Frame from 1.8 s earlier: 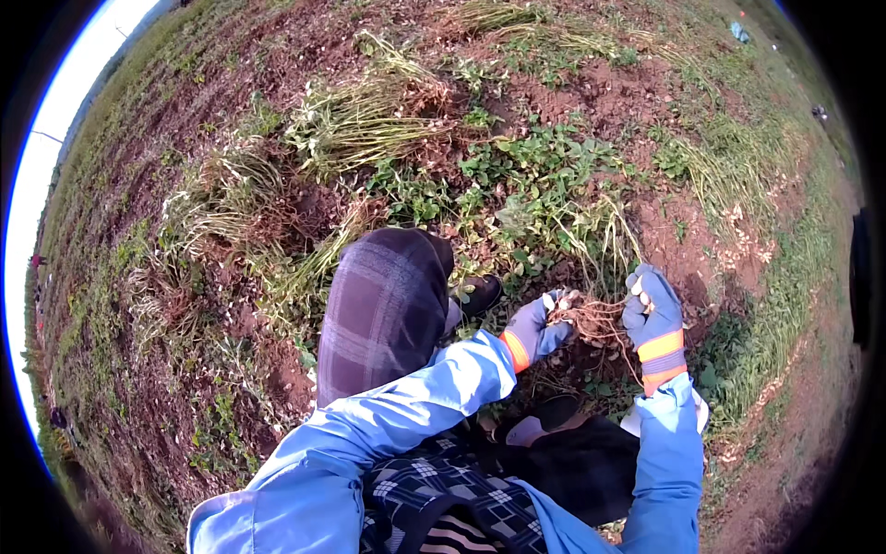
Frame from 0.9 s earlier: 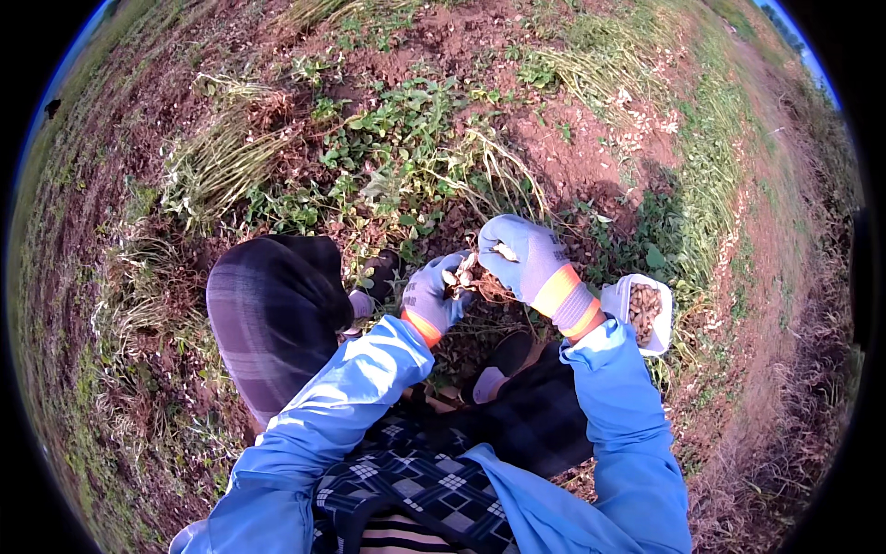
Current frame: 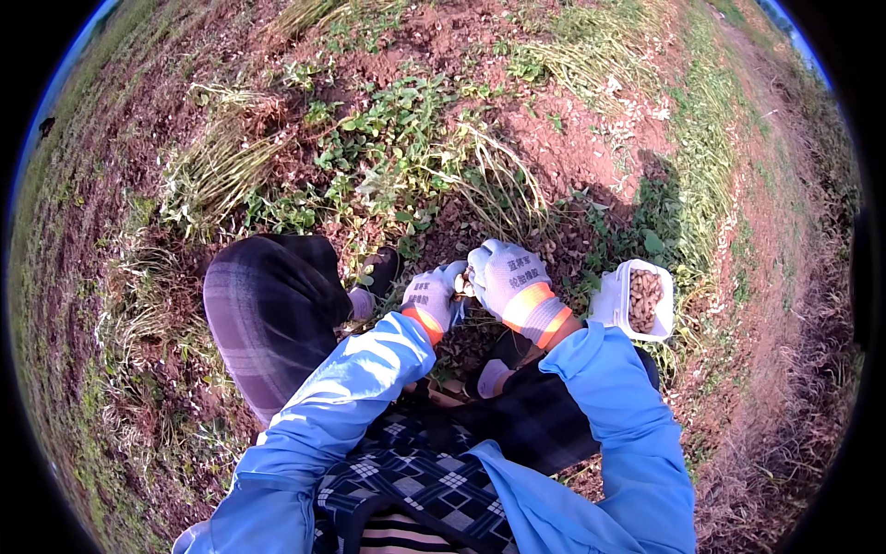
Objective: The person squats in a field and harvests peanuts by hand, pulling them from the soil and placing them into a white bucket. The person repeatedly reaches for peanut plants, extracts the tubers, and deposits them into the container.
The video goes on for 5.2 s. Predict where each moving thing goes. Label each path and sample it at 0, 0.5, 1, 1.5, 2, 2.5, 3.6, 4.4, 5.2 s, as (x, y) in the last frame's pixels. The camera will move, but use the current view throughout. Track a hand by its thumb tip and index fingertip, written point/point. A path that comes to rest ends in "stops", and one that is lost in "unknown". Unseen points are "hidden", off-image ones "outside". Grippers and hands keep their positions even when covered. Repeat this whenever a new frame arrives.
uprooted peanut plant with reddish roots: (467, 294) (466, 286) (461, 301) (456, 308) (482, 292) (470, 281) (439, 309) (429, 315) (428, 308)
left hand: (464, 293)/(464, 272) (466, 288)/(470, 262) (464, 301)/(467, 288) (462, 302)/(458, 290) (467, 286)/(467, 266) (453, 280)/(459, 259) (440, 258)/(450, 265) (427, 259)/(460, 274) (427, 262)/(451, 276)
right hand: (475, 272)/(484, 266) (473, 273)/(475, 256) (470, 291)/(460, 276) (463, 290)/(462, 278) (474, 254)/(471, 247) (560, 203)/(554, 199) (492, 268)/(493, 253) (541, 230)/(529, 230) (461, 276)/(460, 257)

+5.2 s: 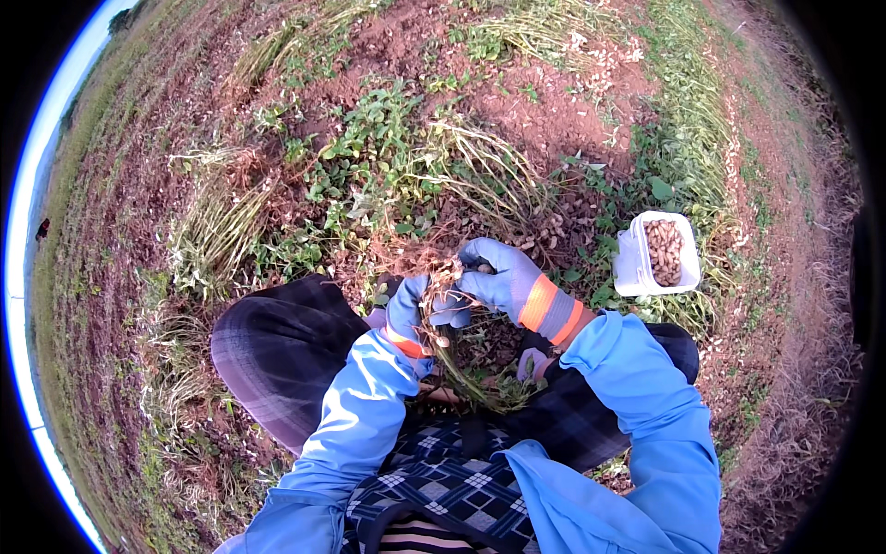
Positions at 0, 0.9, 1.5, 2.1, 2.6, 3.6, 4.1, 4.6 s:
left hand: (422, 273)/(450, 281) (436, 282)/(448, 294) (434, 275)/(459, 294) (459, 308)/(458, 312) (438, 283)/(460, 299) (448, 295)/(463, 306) (431, 279)/(451, 288) (407, 257)/(433, 268)
right hand: (460, 279)/(456, 260) (458, 281)/(453, 268) (457, 278)/(448, 271) (475, 282)/(474, 278) (457, 291)/(454, 276) (467, 282)/(464, 282) (479, 288)/(451, 274) (467, 293)/(466, 301)

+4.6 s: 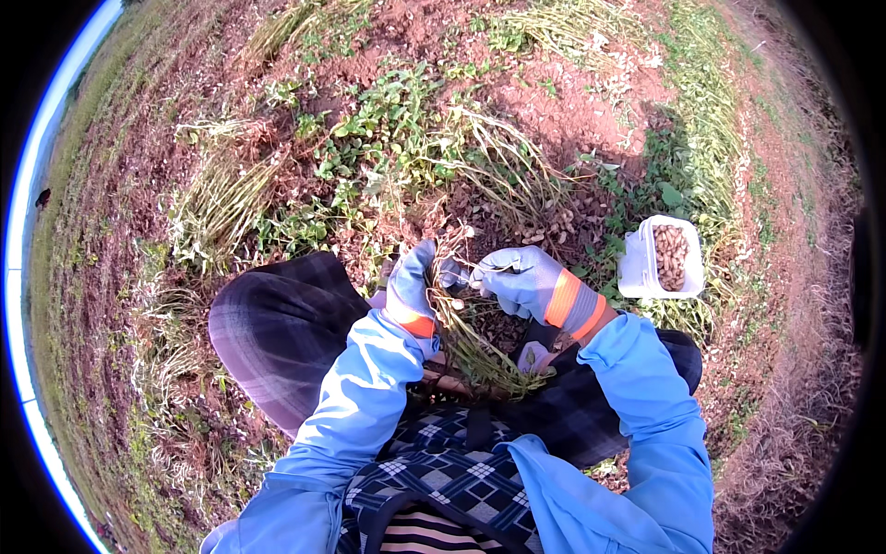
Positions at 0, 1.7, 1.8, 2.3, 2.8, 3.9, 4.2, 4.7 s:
uprooted peanut plant with reddish roots: (448, 307) (453, 297) (448, 295) (438, 293) (475, 242) (255, 188) hidden hidden
left hand: (422, 240)/(447, 253) (425, 241)/(444, 251) (425, 242)/(443, 258) (432, 237)/(443, 265) (482, 257)/(461, 208) (214, 128)/(209, 99) (378, 139)/(389, 120) (529, 202)/(545, 202)
right hand: (481, 280)/(479, 288) (471, 260)/(465, 262) (471, 262)/(464, 264) (629, 213)/(623, 208) (696, 227)/(704, 217) (637, 245)/(636, 226) (638, 241)/(634, 225) (642, 251)/(638, 228)

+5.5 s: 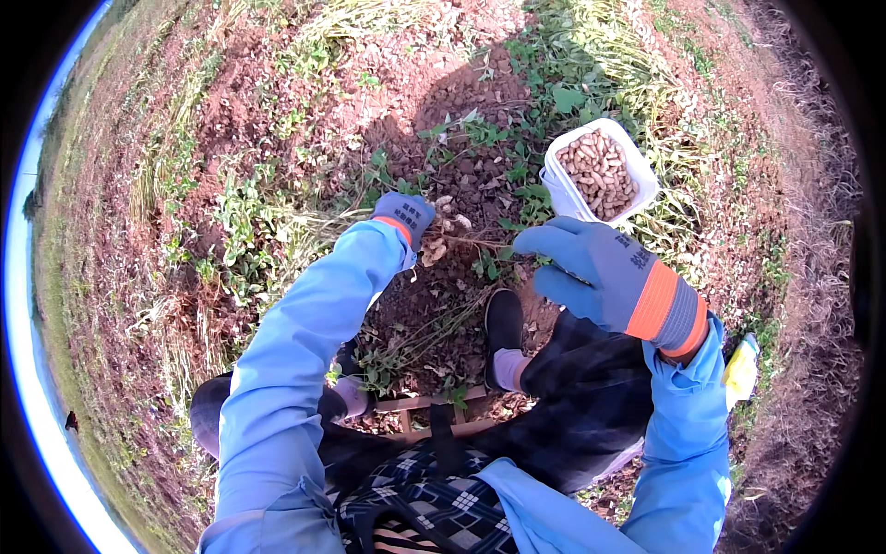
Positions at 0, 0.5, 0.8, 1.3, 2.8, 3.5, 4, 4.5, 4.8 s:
bunch of peanut plants with pods: (363, 222) (390, 264) (358, 277) stops
left hand: (416, 242)/(421, 215) (422, 283)/(416, 241) (368, 277)/(375, 250) (279, 368)/(271, 345) (326, 395)/(334, 371) (317, 406)/(324, 383) (318, 402)/(329, 376) (311, 401)/(320, 378) (308, 401)/(318, 377)
right hand: (542, 281)/(529, 246) (561, 253)/(549, 224) (580, 231)/(571, 216) (530, 259)/(519, 240) (454, 259)/(464, 256) (486, 231)/(489, 227) (444, 230)/(455, 225) (448, 234)/(454, 232) (487, 190)/(491, 188)

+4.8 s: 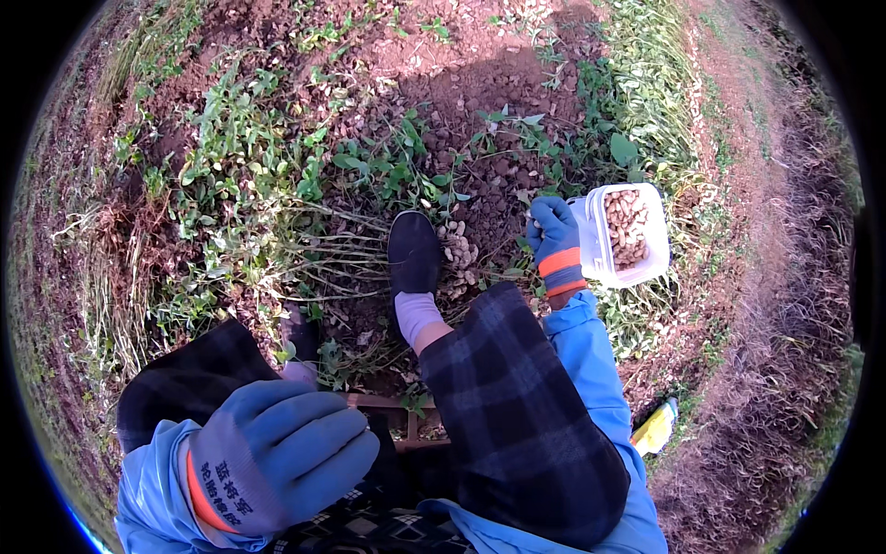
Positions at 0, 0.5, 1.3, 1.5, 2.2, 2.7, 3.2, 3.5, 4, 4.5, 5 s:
left hand: (334, 461)/(363, 438) (338, 468)/(371, 444) (334, 470)/(373, 450) (328, 466)/(364, 443) (330, 471)/(359, 448) (329, 477)/(358, 450) (336, 466)/(364, 443) (334, 462)/(359, 441) (325, 465)/(352, 445) (318, 474)/(343, 449) (324, 449)/(346, 425)
right hand: (532, 207)/(536, 207) (457, 262)/(466, 253) (479, 237)/(484, 238) (455, 241)/(464, 237) (487, 239)/(496, 239) (641, 195)/(654, 192) (460, 233)/(448, 218) (456, 251)/(460, 237) (448, 258)/(450, 260) (448, 269)/(451, 274) (455, 266)/(452, 269)

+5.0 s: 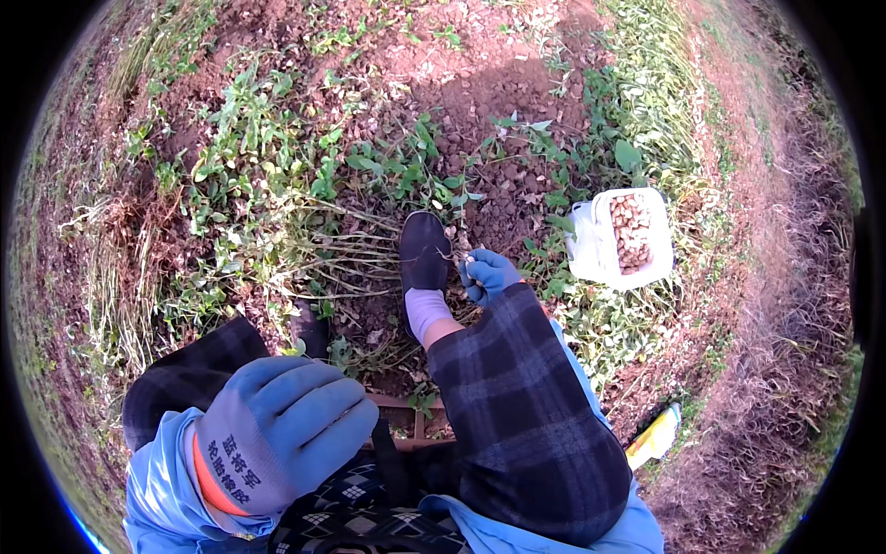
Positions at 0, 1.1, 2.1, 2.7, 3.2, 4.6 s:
left hand: (340, 436)/(365, 409) (360, 378)/(350, 359) (310, 329)/(315, 276) (321, 355)/(330, 306) (329, 359)/(343, 310) (336, 370)/(355, 327)
right hand: (468, 267)/(465, 269) (401, 336)/(407, 319) (443, 202)/(445, 197) (501, 166)/(499, 161) (451, 237)/(466, 237) (540, 221)/(532, 211)

